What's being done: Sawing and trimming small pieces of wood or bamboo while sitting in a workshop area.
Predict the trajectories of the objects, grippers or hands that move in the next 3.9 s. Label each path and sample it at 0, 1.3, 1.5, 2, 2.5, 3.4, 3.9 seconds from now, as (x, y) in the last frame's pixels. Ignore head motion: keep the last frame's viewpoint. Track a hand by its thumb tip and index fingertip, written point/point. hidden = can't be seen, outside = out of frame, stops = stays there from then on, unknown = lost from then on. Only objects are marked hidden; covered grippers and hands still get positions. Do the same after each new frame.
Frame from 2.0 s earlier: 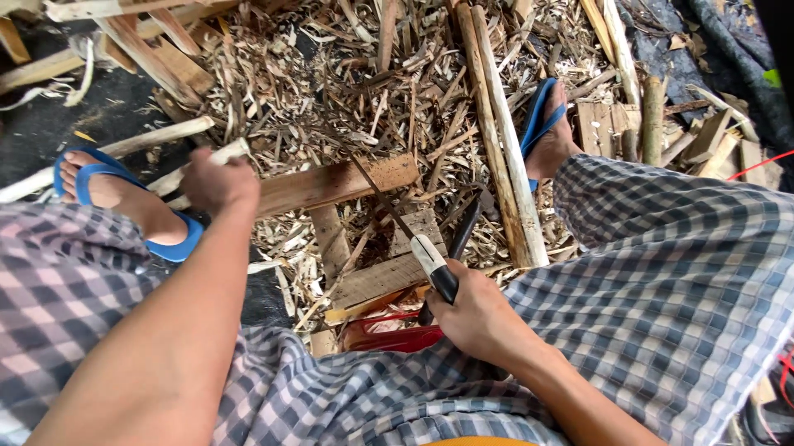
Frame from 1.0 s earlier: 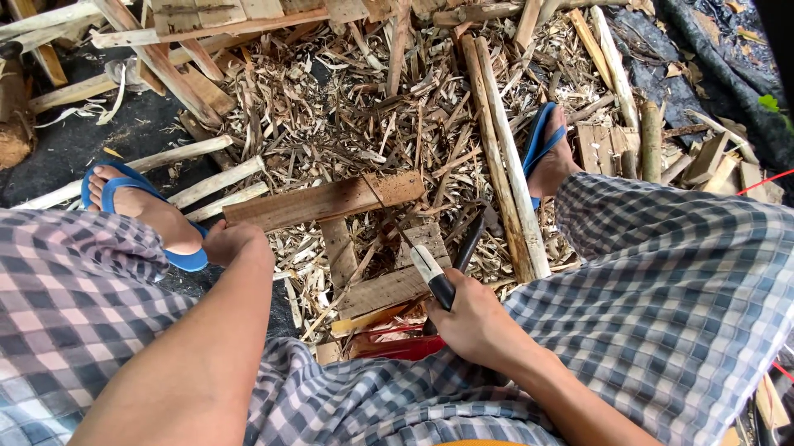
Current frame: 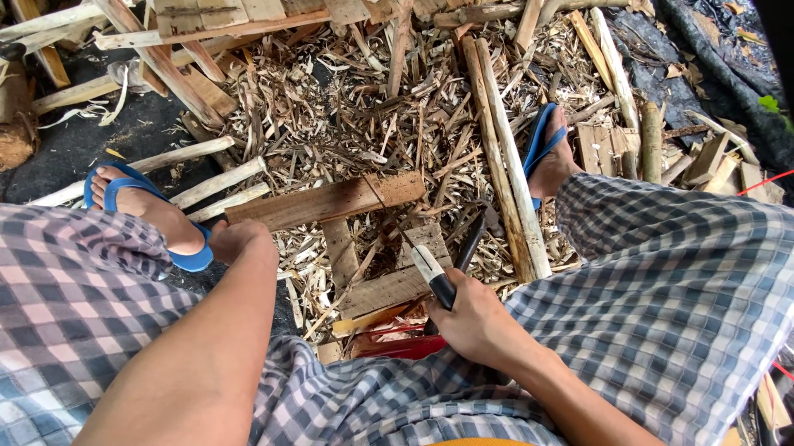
left hand: (235, 233)/(230, 222) (236, 230)/(231, 221) (236, 232)/(230, 221) (238, 232)/(245, 226) (247, 229)/(248, 240) (244, 227)/(245, 228) (252, 213)/(241, 224)

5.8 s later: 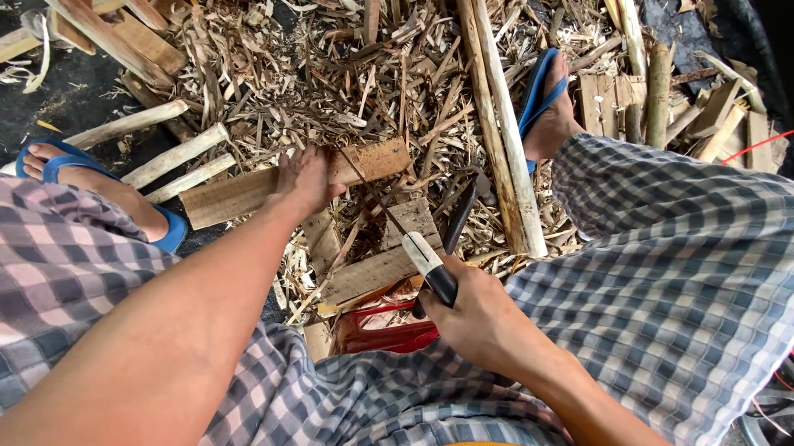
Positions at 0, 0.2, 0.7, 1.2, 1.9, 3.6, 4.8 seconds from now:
hand saw with black and white handle: (412, 240) (417, 240) (422, 230) (423, 229) (422, 225) (408, 212) (387, 234)
wooden plank with one reddish face: (275, 187) (276, 189) (272, 189) (270, 182) (266, 181) (246, 198) (231, 195)
left hand: (302, 173)/(301, 149) (298, 175)/(284, 157) (307, 183)/(290, 154) (322, 188)/(313, 179) (322, 187)/(310, 174) (317, 194)/(305, 176) (292, 147)/(281, 156)
right hand: (426, 304)/(430, 307) (422, 301)/(434, 313) (420, 288)/(433, 304) (429, 292)/(434, 301) (422, 277)/(424, 286) (409, 257)/(409, 258) (384, 275)/(386, 267)

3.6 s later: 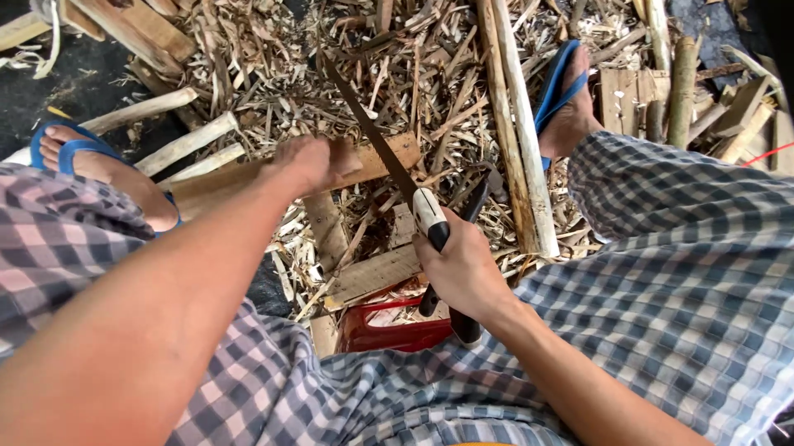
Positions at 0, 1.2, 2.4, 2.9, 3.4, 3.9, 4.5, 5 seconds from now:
hand saw with black and white handle: (422, 201) (400, 221) (408, 230) (387, 196) (378, 206) stops
wooden plank with one reddish face: (258, 182) (245, 178) (245, 187) (246, 196) (234, 200) (237, 198) (240, 195) (245, 195)
left hand: (329, 180)/(317, 162) (305, 132)/(295, 141) (281, 147)/(276, 175) (289, 156)/(294, 181) (274, 154)/(272, 180) (266, 154)/(273, 183) (277, 153)/(281, 182) (280, 155)/(284, 183)
right hand: (421, 245)/(421, 246) (396, 262)/(398, 254) (411, 266)/(415, 241) (384, 240)/(387, 222) (376, 241)/(379, 219) (380, 241)/(382, 215) (371, 243)/(379, 220) (383, 252)/(384, 227)

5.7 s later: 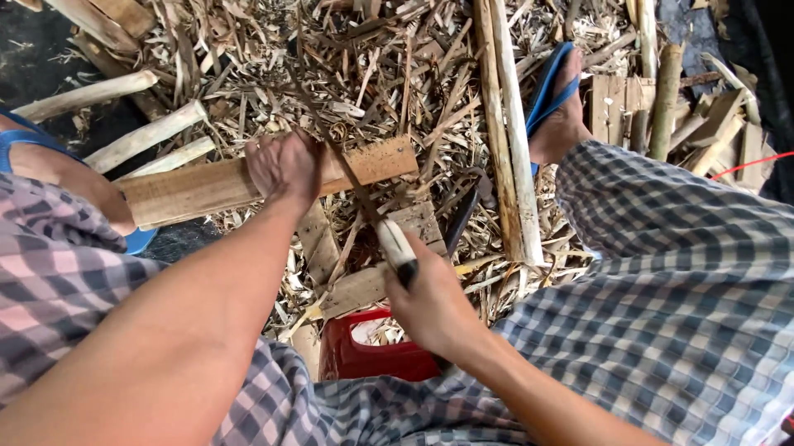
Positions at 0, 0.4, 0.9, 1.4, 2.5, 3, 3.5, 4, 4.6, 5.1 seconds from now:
hand saw with black and white handle: (386, 229) (383, 210) (417, 244) (416, 242) (388, 212) (394, 221) (391, 208) (382, 200) (382, 205) (369, 199)
left hand: (293, 142)/(297, 164) (302, 142)/(305, 160) (273, 132)/(285, 158) (269, 142)/(284, 161) (272, 146)/(281, 170) (267, 137)/(276, 155) (263, 136)/(270, 160) (274, 135)/(283, 156) (277, 142)/(293, 158) (268, 146)/(284, 161)
right hand: (381, 276)/(383, 242) (380, 260)/(378, 236) (416, 297)/(421, 241) (414, 291)/(414, 248) (392, 258)/(394, 214) (389, 270)/(390, 233) (396, 257)/(390, 225) (389, 249)/(386, 217) (374, 256)/(376, 221) (370, 246)/(369, 212)

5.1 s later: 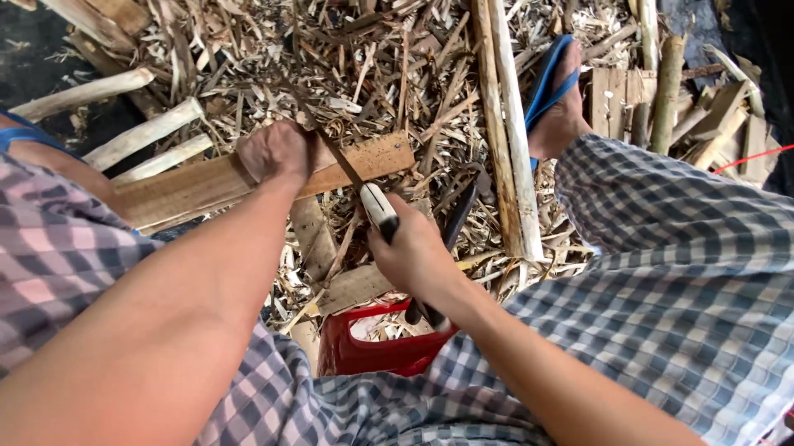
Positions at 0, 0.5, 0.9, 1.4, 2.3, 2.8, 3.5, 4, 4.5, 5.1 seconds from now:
hand saw with black and white handle: (371, 193) (367, 186) (383, 193) (381, 195) (422, 257) (450, 233) (455, 220) (449, 218) stops
wooden plank with one reddish face: (213, 183) (205, 179) (212, 176) (211, 178) (205, 175) (219, 164) outside (257, 8) outside outside
left hand: (269, 139)/(285, 154) (270, 128)/(278, 145) (270, 122)/(285, 147) (275, 124)/(288, 143) (245, 132)/(252, 157) (287, 97)/(290, 125) outside outside outside outside
right hand: (372, 242)/(371, 207) (370, 232)/(367, 209) (388, 243)/(385, 215) (388, 247)/(381, 218) (420, 311)/(420, 262) (438, 277)/(438, 260) (450, 267)/(441, 250) (439, 265)/(435, 254) (430, 273)/(434, 265) (438, 276)/(431, 258)

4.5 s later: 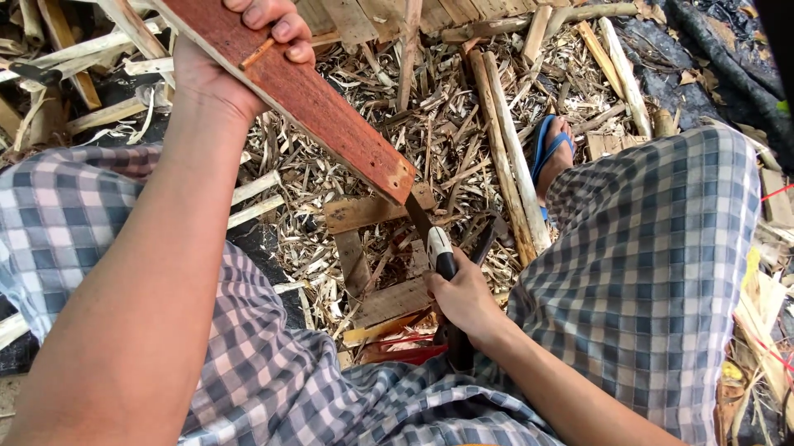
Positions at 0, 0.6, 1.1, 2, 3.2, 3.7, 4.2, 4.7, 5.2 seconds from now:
hand saw with black and white handle: (435, 237) (435, 236) (434, 234) (431, 235) (431, 237) (431, 237) (434, 237) (444, 242) (410, 244)
wooden plank with one reddish face: (292, 89) (277, 94) (298, 126) (358, 148) (352, 143) (354, 144) (328, 149) (273, 226) (258, 240)
left hand: outside/(226, 10) (156, 42)/(205, 37) (241, 90)/(277, 83) (331, 105)/(350, 130) (315, 101)/(343, 119) (319, 111)/(353, 125) (322, 86)/(344, 118) (317, 171)/(318, 181) (307, 194)/(279, 186)
right hand: (429, 280)/(432, 274) (434, 279)/(430, 269) (429, 275)/(429, 268) (426, 278)/(425, 265) (427, 276)/(427, 274) (430, 280)/(429, 277) (427, 278)/(430, 276) (439, 273)/(435, 276) (413, 278)/(410, 263)

